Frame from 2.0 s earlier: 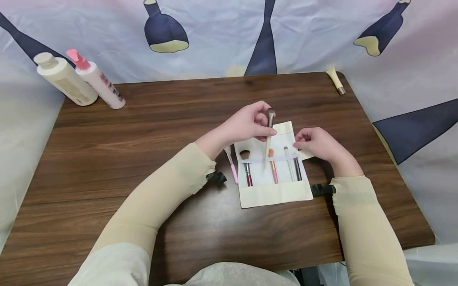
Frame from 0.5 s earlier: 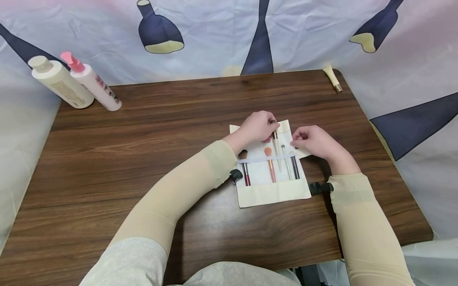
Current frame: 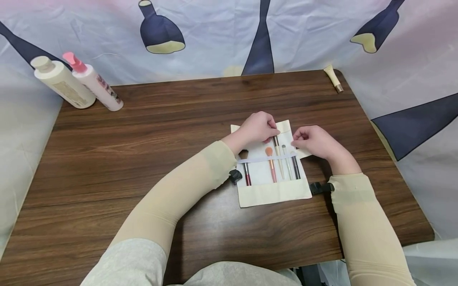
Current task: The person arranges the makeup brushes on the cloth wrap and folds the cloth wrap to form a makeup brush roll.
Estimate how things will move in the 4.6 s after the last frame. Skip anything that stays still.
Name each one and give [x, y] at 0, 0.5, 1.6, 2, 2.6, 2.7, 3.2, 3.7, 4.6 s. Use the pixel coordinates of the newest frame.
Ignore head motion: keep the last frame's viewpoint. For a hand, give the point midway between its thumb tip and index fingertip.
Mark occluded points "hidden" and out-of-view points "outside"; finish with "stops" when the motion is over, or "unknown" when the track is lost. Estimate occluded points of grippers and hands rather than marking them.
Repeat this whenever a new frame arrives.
pink makeup brush: [230, 165] [230, 165] [230, 165] [229, 165] [225, 173] [225, 173] [213, 172] [215, 163] [246, 138]
left hand: [272, 132] [272, 138] [243, 125] [219, 146] [222, 154] [222, 154] [220, 158] [221, 147] [242, 117]

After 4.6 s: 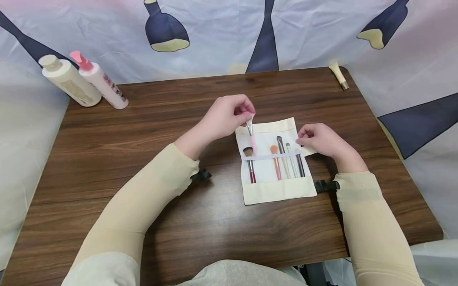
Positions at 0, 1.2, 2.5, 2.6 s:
pink makeup brush: [251, 135] [265, 149] [264, 164] [264, 164]
left hand: [247, 115] [261, 134] [252, 145] [243, 150]

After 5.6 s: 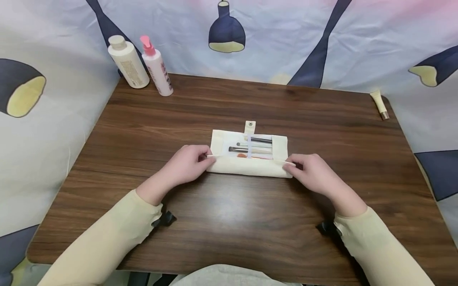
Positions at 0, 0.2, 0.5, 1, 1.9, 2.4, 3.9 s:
cream cloth brush wrap: [250, 156] [250, 154] [250, 154] [250, 152] [249, 148] stops
left hand: [206, 161] [206, 157] [206, 155] [205, 153] [213, 146] [214, 136] [235, 144]
right hand: [281, 170] [281, 164] [281, 162] [279, 158] [277, 147] [274, 144] [240, 136]

